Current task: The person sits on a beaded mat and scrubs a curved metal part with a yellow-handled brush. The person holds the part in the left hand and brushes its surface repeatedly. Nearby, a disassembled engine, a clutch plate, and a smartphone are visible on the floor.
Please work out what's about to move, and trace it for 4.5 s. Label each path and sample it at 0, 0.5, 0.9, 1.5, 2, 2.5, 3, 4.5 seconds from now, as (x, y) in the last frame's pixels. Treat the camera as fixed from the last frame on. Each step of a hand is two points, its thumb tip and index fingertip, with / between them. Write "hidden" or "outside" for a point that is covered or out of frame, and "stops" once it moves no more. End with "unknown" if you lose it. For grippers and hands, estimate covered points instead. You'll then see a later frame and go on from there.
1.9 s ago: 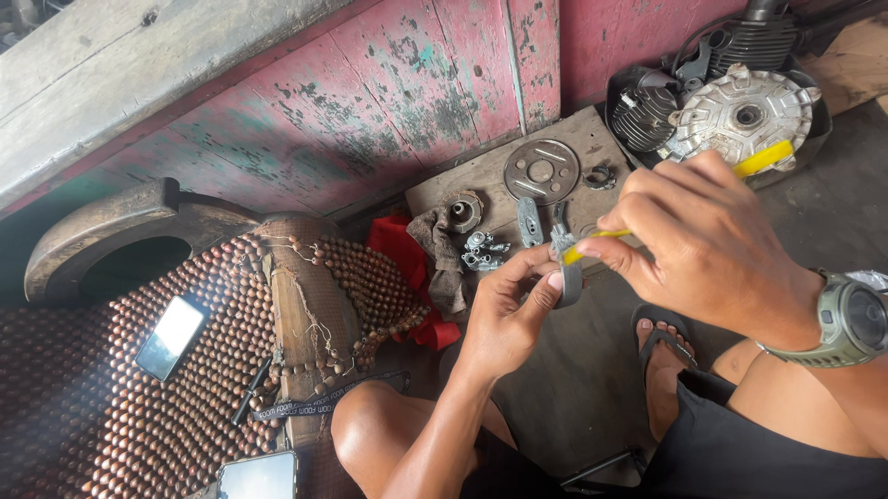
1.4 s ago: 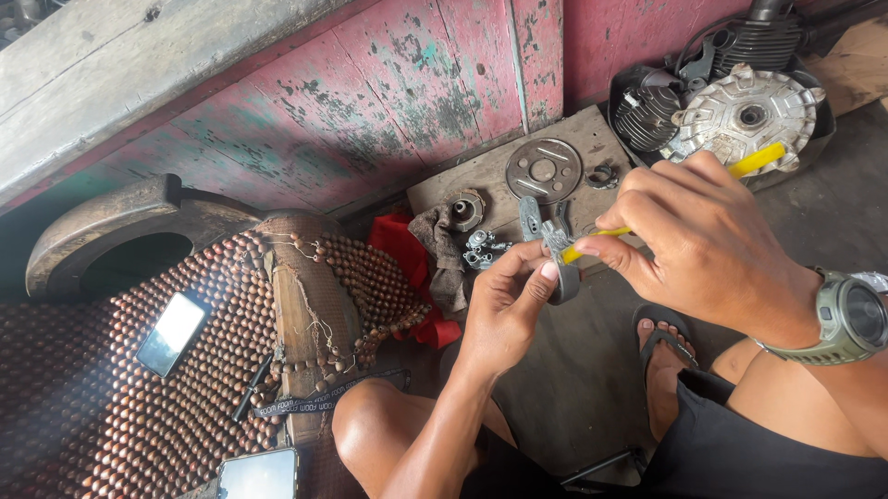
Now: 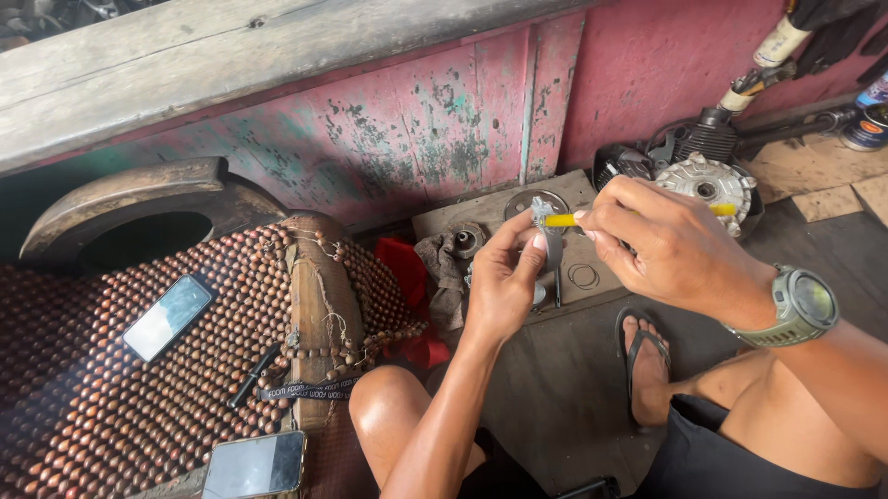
curved gray metal clutch shoe: (547, 230) (542, 233) (538, 229) (519, 230) (499, 229) (513, 232) (504, 233) (516, 234)
yellow-handled brush: (638, 216) (624, 197) (617, 205) (605, 232) (602, 237) stops
left hand: (543, 239)/(543, 210) (542, 244)/(536, 211) (537, 240)/(531, 216) (524, 243)/(518, 214) (501, 238)/(493, 208) (524, 246)/(514, 217) (513, 243)/(501, 219) (526, 247)/(514, 225)
right hand: (592, 225)/(594, 229) (584, 224)/(586, 222) (578, 228)/(583, 225) (552, 234)/(585, 258) (550, 234)/(587, 261) (552, 232)/(591, 264) (559, 236)/(594, 264) (558, 237)/(591, 266)

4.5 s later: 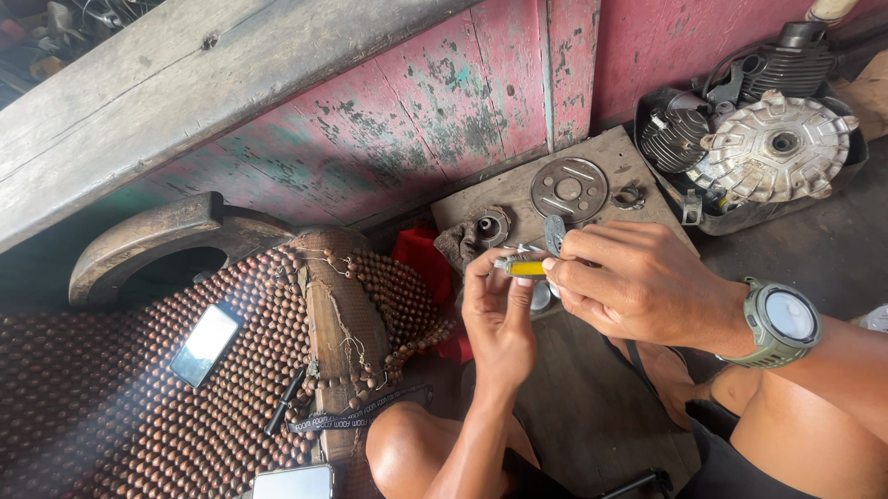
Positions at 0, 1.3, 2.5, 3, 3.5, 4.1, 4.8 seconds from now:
curved gray metal clutch shoe: (516, 261) (499, 266) (519, 266) (528, 269) (531, 265) (534, 266) (539, 269)
yellow-handled brush: (606, 273) (610, 265) (615, 249) (641, 219) (622, 251) stops
left hand: (526, 274)/(514, 252) (504, 269)/(499, 252) (514, 271)/(523, 248) (517, 272)/(539, 255) (521, 273)/(537, 251) (526, 275)/(537, 250) (531, 275)/(539, 253)
right hand: (558, 267)/(592, 298) (560, 262)/(600, 292) (560, 279)/(567, 278) (583, 232)/(580, 233) (564, 277)/(578, 282) (567, 278)/(576, 279) (562, 270)/(574, 268)

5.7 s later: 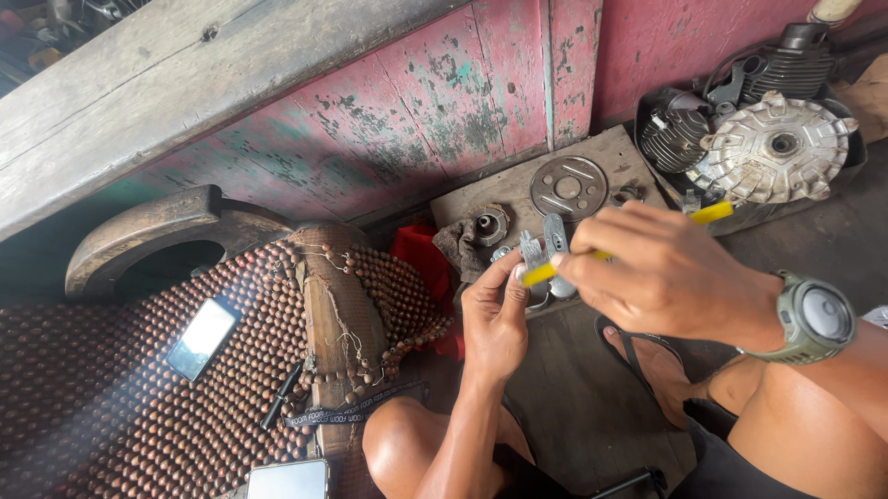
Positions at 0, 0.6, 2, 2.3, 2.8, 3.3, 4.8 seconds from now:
yellow-handled brush: (626, 244) (636, 234) (625, 246) (624, 248) (644, 223) (629, 240) (628, 242)
right hand: (565, 268)/(572, 268) (564, 255)/(582, 258) (562, 272)/(566, 266) (566, 273)/(568, 272) (573, 242)/(583, 241) (564, 262)/(564, 258) (566, 265)/(570, 259)

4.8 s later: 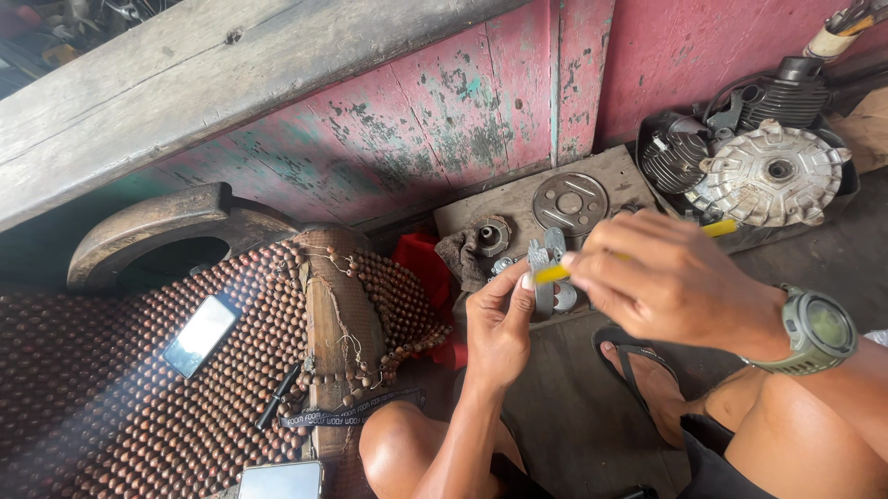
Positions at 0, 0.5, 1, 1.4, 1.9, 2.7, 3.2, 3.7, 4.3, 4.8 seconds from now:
yellow-handled brush: (634, 252) (641, 241) (631, 259) (632, 255) (640, 247) (636, 245) (634, 256) (646, 234) (644, 242) (635, 254)
right hand: (574, 272)/(578, 266) (576, 263)/(584, 259) (572, 279)/(576, 274) (568, 275)/(575, 272) (576, 269)/(578, 261) (574, 267)/(574, 258) (571, 278)/(579, 274) (579, 248)/(587, 250) (571, 263)/(576, 255) (572, 279)/(573, 267)

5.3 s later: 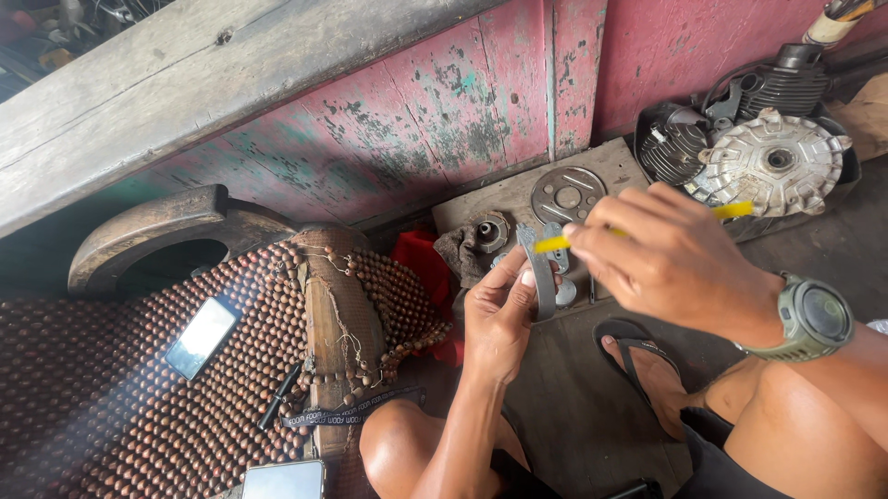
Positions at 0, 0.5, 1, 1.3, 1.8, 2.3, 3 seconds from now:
yellow-handled brush: (642, 227) (626, 252) (646, 221) (644, 225) (622, 255) (643, 225) (638, 239)
right hand: (575, 251)/(578, 242) (566, 279)/(571, 277) (583, 239)/(586, 236) (578, 246)/(580, 240) (571, 285)/(563, 282) (577, 249)/(577, 242) (577, 267)/(568, 264)

